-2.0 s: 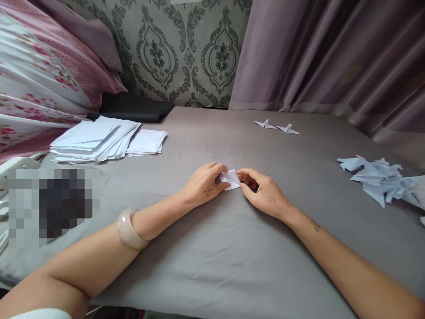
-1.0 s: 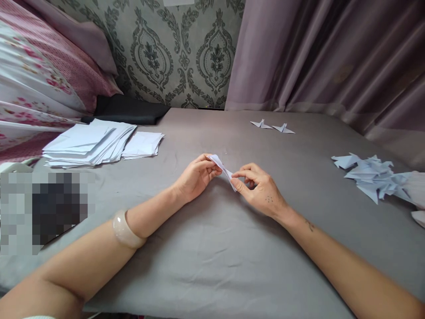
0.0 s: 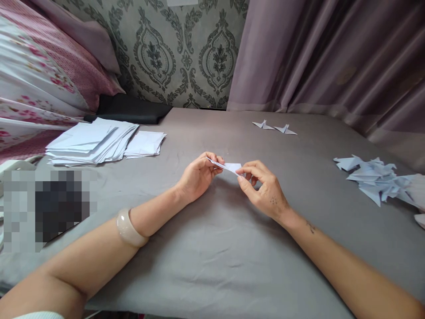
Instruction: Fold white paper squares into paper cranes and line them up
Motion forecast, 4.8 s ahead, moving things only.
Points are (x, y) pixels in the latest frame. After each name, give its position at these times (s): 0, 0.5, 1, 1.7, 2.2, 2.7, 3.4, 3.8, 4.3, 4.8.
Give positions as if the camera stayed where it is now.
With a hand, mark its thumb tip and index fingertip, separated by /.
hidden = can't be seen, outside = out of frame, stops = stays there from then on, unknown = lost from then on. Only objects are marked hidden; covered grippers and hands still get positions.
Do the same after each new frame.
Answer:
left hand: (216, 164)/(214, 163) (217, 165)/(216, 163) (234, 179)/(235, 161) (228, 170)/(229, 166) (220, 177)/(211, 153) (228, 187)/(227, 187) (226, 179)/(221, 181) (226, 179)/(214, 182) (217, 177)/(224, 178) (228, 181)/(230, 184)
right hand: (240, 179)/(235, 176) (234, 183)/(233, 173) (233, 184)/(232, 173) (245, 174)/(244, 165) (244, 187)/(233, 186) (241, 189)/(237, 186) (242, 182)/(242, 185) (247, 187)/(234, 190) (249, 192)/(230, 185) (249, 193)/(233, 192)

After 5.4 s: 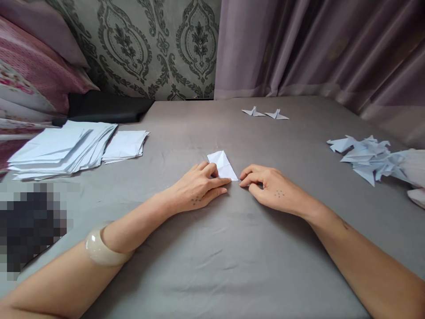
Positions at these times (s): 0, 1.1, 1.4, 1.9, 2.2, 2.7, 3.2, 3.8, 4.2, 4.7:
left hand: (225, 191)/(233, 182) (215, 178)/(215, 181) (221, 179)/(214, 182) (207, 178)/(214, 164) (210, 169)/(206, 166) (221, 182)/(226, 181) (228, 191)/(235, 180) (212, 175)/(218, 174) (220, 184)/(216, 187) (214, 179)/(218, 165)
right hand: (253, 184)/(240, 191) (236, 177)/(233, 180) (235, 176)/(234, 180) (235, 178)/(226, 181) (233, 182)/(221, 180) (242, 185)/(226, 186) (253, 179)/(242, 181) (242, 172)/(234, 177) (238, 183)/(236, 187) (237, 180)/(233, 181)

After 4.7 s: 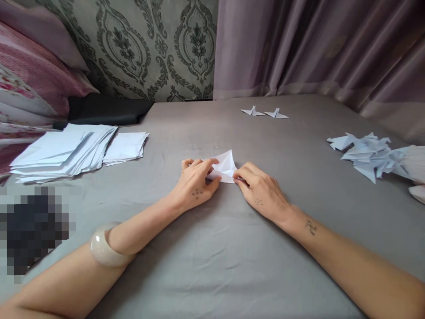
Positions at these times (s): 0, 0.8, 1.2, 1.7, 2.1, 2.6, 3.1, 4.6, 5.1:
left hand: (215, 179)/(219, 165) (221, 178)/(225, 169) (217, 177)/(219, 176) (221, 177)/(221, 174) (227, 189)/(229, 186) (230, 194)/(233, 187) (228, 188)/(233, 184) (218, 168)/(223, 157) (220, 170)/(224, 155)
right hand: (238, 180)/(234, 181) (242, 186)/(228, 183) (245, 186)/(229, 182) (244, 188)/(231, 187) (245, 189)/(234, 189) (252, 192)/(238, 195) (251, 189)/(242, 195) (247, 165)/(244, 158) (246, 168)/(243, 163)

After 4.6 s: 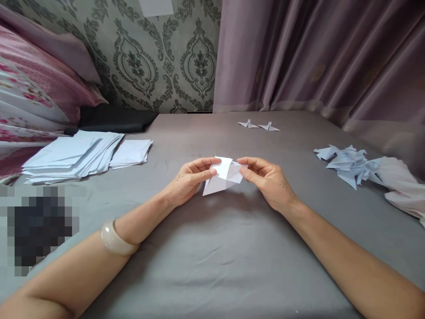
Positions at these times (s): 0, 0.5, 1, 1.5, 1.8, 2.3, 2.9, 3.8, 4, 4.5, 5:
white folded paper square: (223, 175) (225, 172) (224, 161) (228, 173) (229, 175) (226, 172) (225, 172) (226, 171) (226, 173) (224, 180) (225, 181)
left hand: (216, 171)/(220, 162) (217, 172)/(221, 160) (217, 170)/(216, 155) (218, 169)/(222, 167) (219, 172)/(222, 166) (217, 170)/(215, 164) (219, 170)/(218, 168) (221, 171)/(221, 175) (221, 173)/(220, 178) (219, 174)/(222, 170) (220, 174)/(220, 176)
right hand: (241, 169)/(238, 163) (240, 171)/(238, 168) (241, 169)/(240, 166) (239, 170)/(237, 168) (239, 170)/(238, 168) (240, 171)/(238, 161) (240, 173)/(231, 166) (238, 176)/(233, 174) (238, 177)/(231, 170) (235, 176)/(233, 174) (228, 178)/(230, 178)

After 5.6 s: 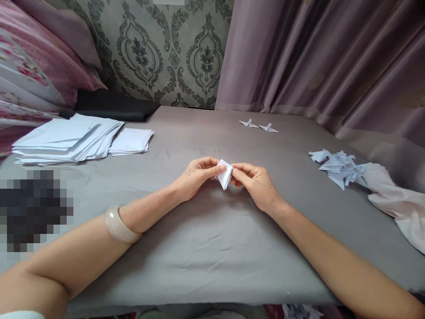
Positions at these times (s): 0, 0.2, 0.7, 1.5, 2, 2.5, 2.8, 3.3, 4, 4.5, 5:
white folded paper square: (224, 174) (224, 174) (227, 165) (231, 170) (231, 163) stops
right hand: (231, 169)/(225, 171) (226, 172)/(223, 171) (227, 171)/(230, 160) (231, 171)/(241, 163) (233, 172)/(233, 172) (233, 173)/(231, 172) (237, 172)/(234, 170) (241, 174)/(237, 168) (242, 175)/(237, 166) (243, 173)/(244, 163) (237, 173)/(238, 160)

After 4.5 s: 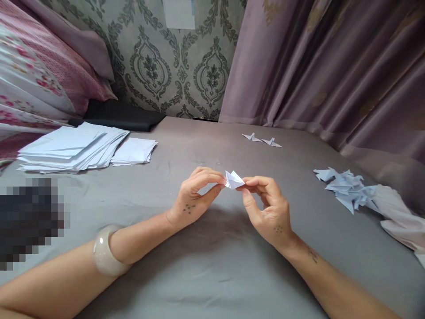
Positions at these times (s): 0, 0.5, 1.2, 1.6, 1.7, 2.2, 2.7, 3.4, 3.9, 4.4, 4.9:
white folded paper square: (233, 181) (232, 183) (231, 185) (233, 188) (233, 189) (234, 191) (233, 194) (230, 195) (230, 197) (229, 189) (227, 174)
left hand: (223, 187)/(228, 186) (226, 185)/(224, 183) (228, 187)/(228, 187) (228, 193)/(230, 192) (228, 194)/(231, 193) (225, 195)/(234, 197) (223, 196)/(231, 198) (232, 192)/(228, 192) (233, 195)/(230, 191) (229, 186)/(223, 197) (221, 172)/(223, 175)
right hand: (245, 193)/(246, 184) (238, 194)/(240, 179) (238, 190)/(237, 187) (234, 194)/(236, 189) (235, 195)/(235, 192) (241, 198)/(239, 198) (240, 202)/(238, 202) (234, 194)/(237, 195) (233, 185)/(230, 189) (228, 173)/(229, 183) (234, 175)/(225, 176)

